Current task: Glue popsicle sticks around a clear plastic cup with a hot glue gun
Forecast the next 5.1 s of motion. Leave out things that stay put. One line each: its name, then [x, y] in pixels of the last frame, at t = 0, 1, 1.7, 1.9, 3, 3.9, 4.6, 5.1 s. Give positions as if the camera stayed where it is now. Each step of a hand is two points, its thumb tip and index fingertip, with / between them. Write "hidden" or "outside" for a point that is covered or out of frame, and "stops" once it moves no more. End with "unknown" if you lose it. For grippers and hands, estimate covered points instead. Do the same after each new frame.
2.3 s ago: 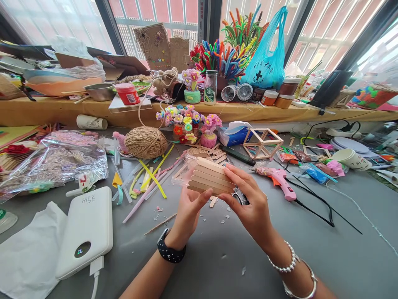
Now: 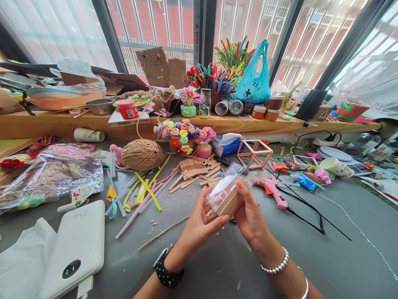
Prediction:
left hand: [227, 216]/[216, 187] [220, 207]/[218, 187] [220, 206]/[216, 187] [220, 208]/[217, 187] [225, 224]/[230, 201] [226, 223]/[228, 200] [220, 207]/[210, 184] [223, 213]/[203, 184]
right hand: [239, 183]/[234, 179] [240, 183]/[233, 179] [239, 182]/[237, 177] [238, 182]/[237, 178] [244, 180]/[238, 180] [249, 179]/[242, 181] [232, 186]/[230, 180] [225, 190]/[221, 182]

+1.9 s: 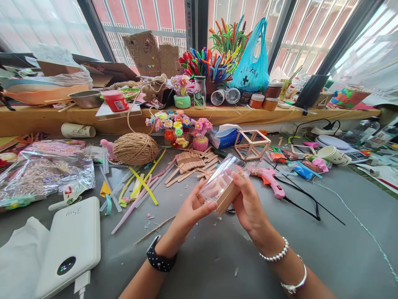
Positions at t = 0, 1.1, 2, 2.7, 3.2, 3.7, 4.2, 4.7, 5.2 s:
clear plastic cup with popsicle sticks glued on: [224, 185] [228, 183] [229, 182] [219, 184] [216, 183] [212, 182] [201, 190] [209, 214] [201, 200]
left hand: [216, 200]/[212, 180] [221, 216]/[226, 193] [222, 214]/[224, 193] [216, 199]/[206, 177] [219, 205]/[199, 177] [212, 197]/[197, 177] [187, 182]/[189, 177] [202, 194]/[205, 185] [202, 187]/[200, 176]
right hand: [234, 174]/[233, 170] [240, 172]/[234, 172] [245, 170]/[239, 172] [228, 178]/[226, 173] [221, 183]/[217, 174] [219, 186]/[217, 172] [257, 162]/[237, 160] [222, 208]/[211, 188] [206, 198]/[209, 176]

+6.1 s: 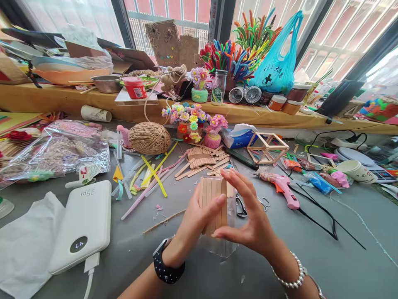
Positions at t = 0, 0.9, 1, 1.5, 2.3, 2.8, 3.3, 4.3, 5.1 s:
clear plastic cup with popsicle sticks glued on: [216, 212] [217, 217] [217, 218] [217, 217] [218, 202] [207, 199] [211, 203] [210, 202] [210, 190]
wooden popsicle stick: hidden hidden hidden hidden hidden hidden hidden [225, 200] [236, 194]
left hand: [224, 193]/[219, 182] [225, 195]/[220, 183] [225, 194]/[220, 182] [222, 194]/[220, 182] [236, 219]/[199, 179] [206, 178]/[208, 177] [213, 184]/[215, 178] [213, 183]/[208, 177] [213, 191]/[216, 191]
right hand: [214, 238]/[229, 176] [217, 256]/[236, 176] [219, 253]/[234, 177] [219, 251]/[236, 179] [236, 244]/[235, 198] [245, 197]/[234, 194] [211, 239]/[217, 177] [217, 225]/[226, 177] [254, 181]/[219, 183]

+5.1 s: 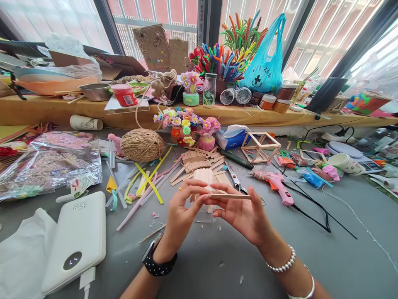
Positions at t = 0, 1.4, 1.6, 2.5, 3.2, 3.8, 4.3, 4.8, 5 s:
wooden popsicle stick: [229, 197] [207, 177] [209, 179] [210, 187] [209, 188] [212, 186] [211, 183] [212, 190] [212, 192]
pink hot glue gun: [276, 182] [279, 165] [265, 167] [247, 178] [246, 178] [253, 174] [253, 173] [251, 177] [250, 178]
left hand: [207, 195]/[210, 195] [199, 187]/[197, 181] [202, 189]/[198, 186] [203, 194]/[202, 188] [204, 195]/[203, 187] [202, 195]/[201, 186] [202, 193]/[200, 187] [203, 195]/[194, 176] [203, 197]/[193, 178]
right hand: [245, 183]/[212, 187] [273, 171]/[281, 173] [256, 175]/[268, 183] [241, 186]/[252, 190] [240, 187]/[252, 191] [245, 184]/[259, 190] [246, 184]/[258, 191] [245, 186]/[258, 193] [245, 188]/[257, 194]

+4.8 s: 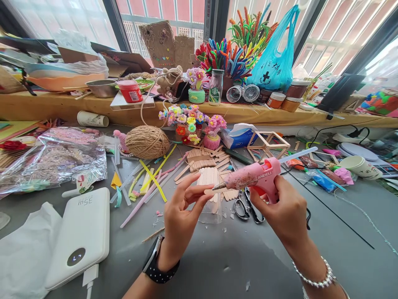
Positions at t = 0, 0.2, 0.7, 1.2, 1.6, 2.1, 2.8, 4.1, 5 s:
right hand: [253, 186]/[268, 194] [254, 188]/[267, 196] [255, 189]/[265, 196] [256, 189]/[265, 196] [255, 188]/[265, 196] [255, 187]/[265, 195] [257, 188]/[267, 197] [258, 187]/[271, 198] [262, 187]/[273, 200]

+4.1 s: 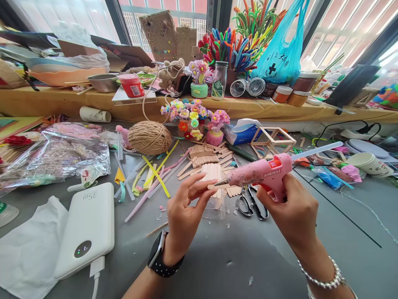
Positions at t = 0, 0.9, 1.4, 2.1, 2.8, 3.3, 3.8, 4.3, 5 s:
wooden popsicle stick: [221, 186] [221, 186] [221, 186] [220, 185] [219, 184] [217, 183] [217, 183] [216, 181] [214, 180]
left hand: [213, 191]/[205, 176] [212, 191]/[204, 177] [211, 193]/[205, 177] [211, 191]/[204, 177] [210, 190]/[202, 176] [209, 190]/[201, 175] [208, 190]/[199, 175] [205, 189]/[196, 174] [202, 187]/[193, 173]
right hand: [263, 184]/[276, 195] [267, 184]/[279, 197] [265, 183]/[280, 197] [268, 184]/[280, 198] [268, 183]/[280, 197] [269, 182]/[281, 196] [270, 182]/[281, 195] stops

